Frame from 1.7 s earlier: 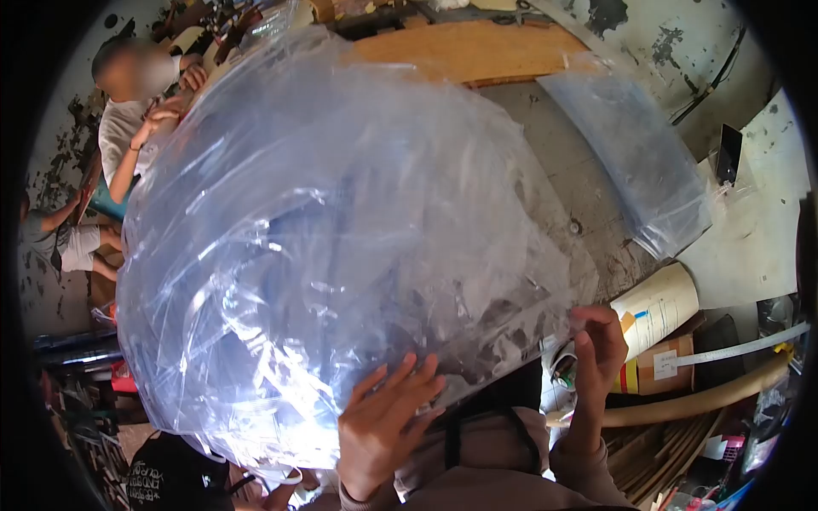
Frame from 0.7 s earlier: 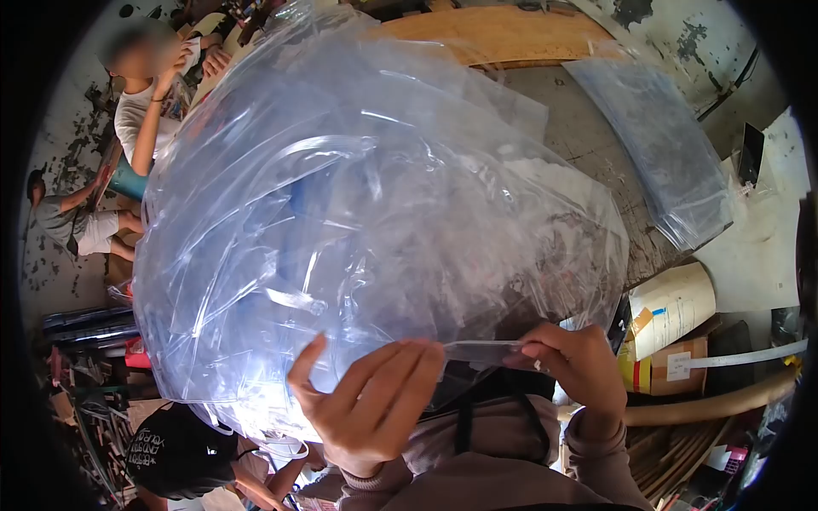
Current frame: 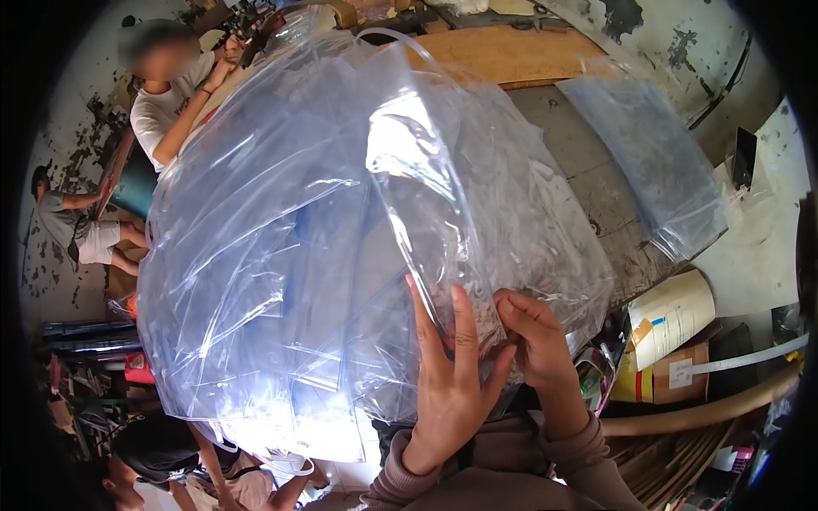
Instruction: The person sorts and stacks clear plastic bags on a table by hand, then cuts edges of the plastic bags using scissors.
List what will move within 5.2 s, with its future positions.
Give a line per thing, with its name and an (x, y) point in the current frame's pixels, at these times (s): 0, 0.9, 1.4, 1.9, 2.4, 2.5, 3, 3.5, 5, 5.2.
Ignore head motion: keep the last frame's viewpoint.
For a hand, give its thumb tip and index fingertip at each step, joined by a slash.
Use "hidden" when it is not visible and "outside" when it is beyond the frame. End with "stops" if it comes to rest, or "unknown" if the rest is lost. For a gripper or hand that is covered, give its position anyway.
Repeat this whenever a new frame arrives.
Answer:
clear plastic bag: (437, 211) (435, 223) (425, 228) (430, 216) (488, 208) (505, 202) (494, 107) (419, 213) (414, 206) (407, 206)
left hand: (506, 349)/(457, 287) (521, 382)/(441, 294) (522, 385)/(441, 297) (518, 372)/(445, 290) (519, 369)/(492, 297) (521, 370)/(499, 299) (511, 382)/(508, 347) (480, 418)/(476, 398) (462, 365)/(486, 305) (479, 359)/(508, 318)
right hand: (508, 302)/(481, 308) (493, 313)/(492, 292) (495, 334)/(499, 311) (495, 329)/(489, 317) (516, 228)/(518, 208) (524, 202)/(527, 178) (422, 93)/(370, 38) (507, 336)/(491, 330) (534, 330)/(540, 323) (534, 331)/(541, 324)

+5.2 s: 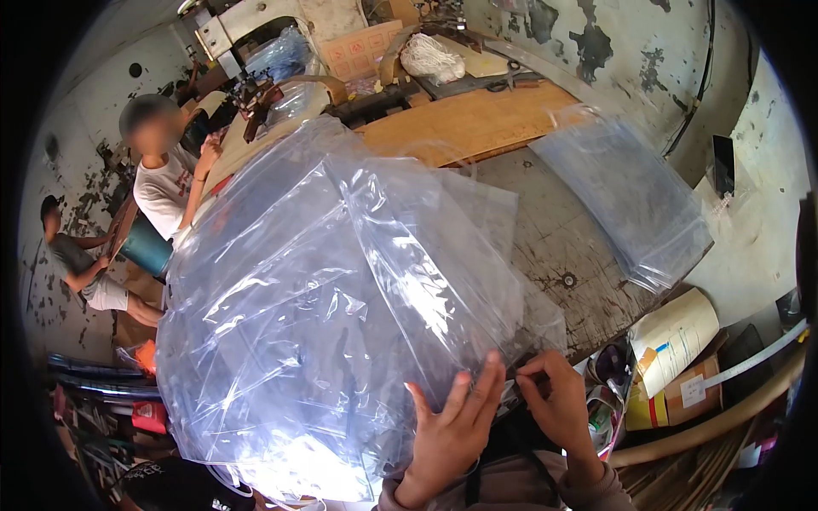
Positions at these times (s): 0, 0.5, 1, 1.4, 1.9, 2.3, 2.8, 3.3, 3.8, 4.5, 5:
clear plastic bag: (399, 281) (400, 275) (367, 292) (325, 310) (344, 290) (362, 291) (393, 279) (388, 284) (396, 282) (429, 283) (443, 284)
black-handled scissors: (509, 79) (509, 79) (509, 79) (509, 79) (506, 74) (504, 86) (491, 131) (558, 358) (484, 418) (431, 424) (439, 430)
left hand: (471, 408)/(494, 371) (508, 409)/(495, 379) (503, 410)/(488, 389) (501, 396)/(491, 372) (500, 387)/(492, 362) (500, 395)/(496, 371) (502, 399)/(497, 374) (505, 402)/(468, 365) (501, 410)/(504, 371) (495, 444)/(475, 390) (480, 464)/(457, 390)
right hand: (520, 380)/(525, 373) (522, 393)/(523, 383) (493, 139)/(502, 128) (480, 99)/(495, 82) (475, 101)/(487, 90) (485, 109)/(500, 104) (519, 139)/(516, 157) (616, 370)/(611, 408) (556, 395)/(557, 433) (516, 414)/(502, 444) (484, 446)/(494, 417)

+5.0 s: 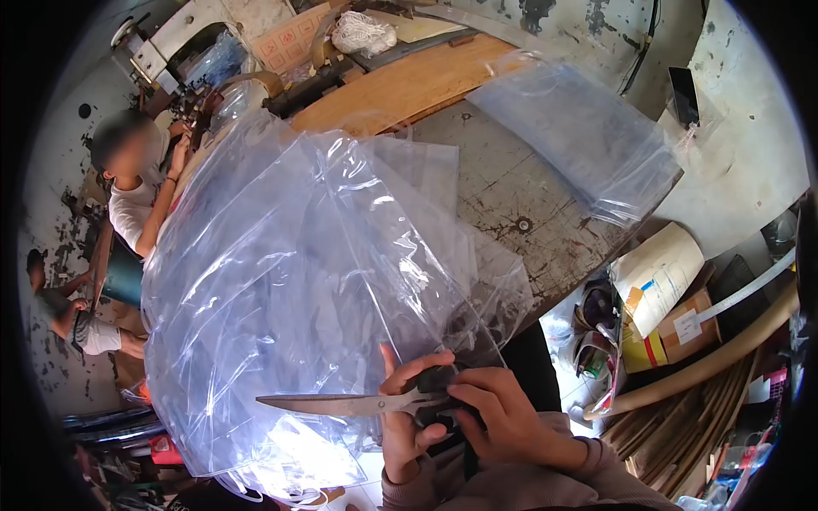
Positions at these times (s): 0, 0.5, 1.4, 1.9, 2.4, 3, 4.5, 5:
clear plastic bag: (377, 249) (375, 252) (316, 287) (315, 289) (301, 299) stops
black-handled scissors: (399, 402) (561, 345) (485, 381) (478, 388) (463, 386) (463, 391) (464, 381) (468, 379)
left hand: (450, 434)/(414, 358) (488, 379)/(476, 344) (454, 381)/(461, 362) (444, 395)/(451, 377) (433, 390)/(440, 374) (436, 388)/(441, 372) (424, 383)/(444, 368) unknown
right hand: (459, 413)/(458, 381) (529, 403)/(540, 341) (486, 442)/(482, 406) (489, 453)/(481, 417) (476, 448)/(466, 415) (470, 451)/(459, 412) (479, 443)/(466, 400) (483, 446)/(476, 401)

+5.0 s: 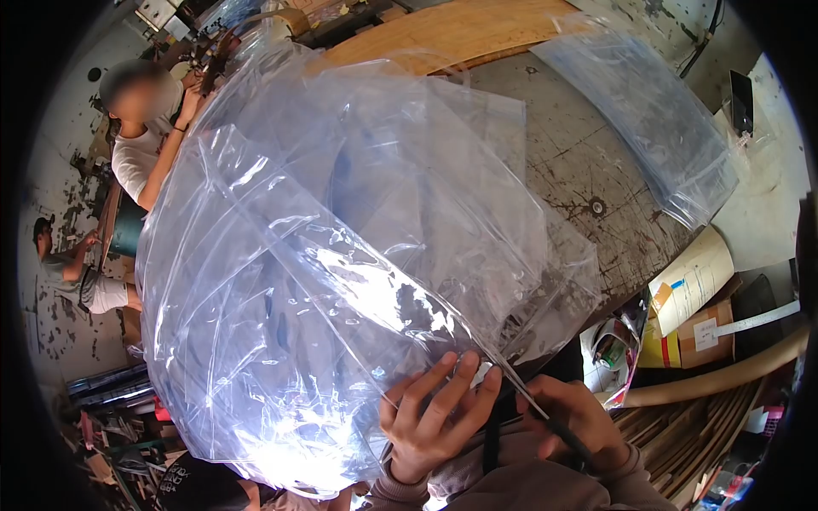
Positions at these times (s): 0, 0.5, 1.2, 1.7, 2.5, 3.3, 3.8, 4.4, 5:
clear plastic bag: (323, 277) (324, 276) (325, 278) (328, 270) (333, 266) (361, 262) (387, 265) (386, 259) (393, 257)
black-handled scissors: (520, 388) (522, 387) (520, 387) (521, 382) (512, 374) (608, 233) (612, 247) (635, 262) (635, 262)
right hand: (526, 465)/(519, 407) (521, 455)/(511, 394) (519, 450)/(508, 398) (517, 446)/(507, 392) (511, 446)/(507, 390) (617, 295)/(635, 251) (615, 304)/(629, 272) (502, 417)/(496, 408) (524, 332)/(528, 329)

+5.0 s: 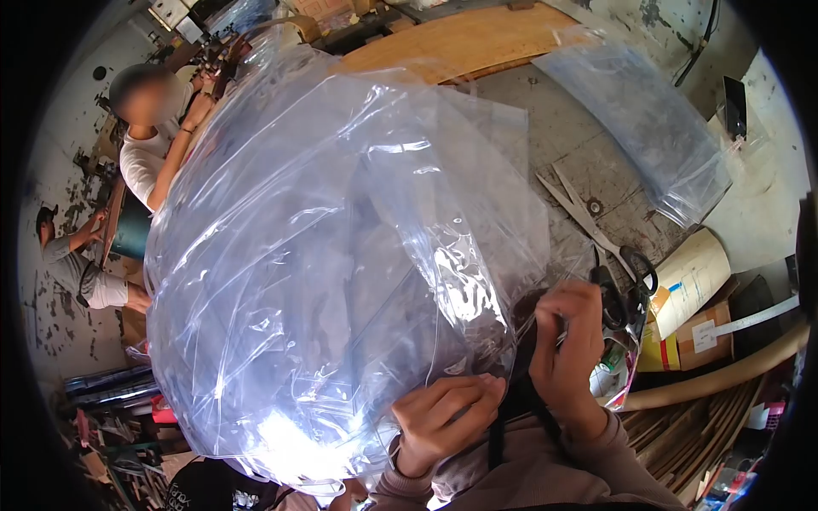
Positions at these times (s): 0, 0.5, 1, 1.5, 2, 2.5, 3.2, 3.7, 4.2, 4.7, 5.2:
clear plastic bag: (409, 249) (426, 272) (433, 301) (443, 292) (429, 299) (432, 271) (428, 262) (420, 286) (393, 318) (430, 331) (427, 337)
black-handled scissors: (601, 239) (601, 239) (601, 239) (601, 239) (601, 239) (601, 239) (601, 239) (601, 239) (601, 239) (614, 241) (625, 283)
left hand: (494, 387)/(494, 386) (487, 424)/(491, 426) (452, 446)/(448, 444) (495, 433)/(488, 426) (526, 422)/(519, 399) (487, 347)/(500, 324) (482, 352)/(505, 326) (483, 415)/(483, 391) (422, 466)/(450, 435) (483, 309)/(479, 303) (483, 301)/(485, 295)
right hand: (530, 318)/(535, 313) (576, 204)/(584, 196) (702, 179)/(705, 172) (674, 346)/(677, 309) (515, 364)/(503, 350) (518, 331)/(506, 309) (523, 325)/(527, 312) (507, 328)/(518, 316) (484, 337)/(498, 324) (631, 264)/(637, 230) (637, 314)/(643, 270)

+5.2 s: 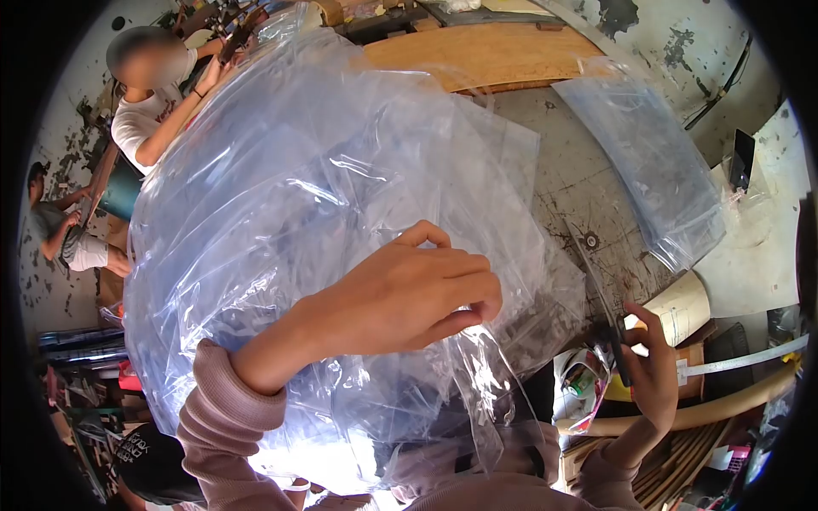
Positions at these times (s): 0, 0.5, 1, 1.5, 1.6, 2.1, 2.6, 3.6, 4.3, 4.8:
black-handled scissors: (611, 319) (536, 396) (520, 373) (520, 370) (519, 370) (516, 368) (515, 366) (510, 359) stops
left hand: (475, 323)/(478, 318) (441, 323)/(449, 313) (463, 311)/(470, 276) (477, 319)/(479, 247) (477, 319)/(480, 244) (479, 318)/(484, 239) (478, 317)/(483, 238) (486, 327)/(484, 240) (487, 331)/(485, 244) (477, 327)/(485, 241)
right hand: (618, 350)/(630, 309) (526, 459)/(524, 393) (515, 433)/(515, 404) (514, 422)/(513, 397) (515, 421)/(513, 397) (509, 420)/(509, 392) (509, 418)/(509, 392) (493, 425)/(502, 388) (480, 428)/(500, 387) (482, 429)/(504, 389)

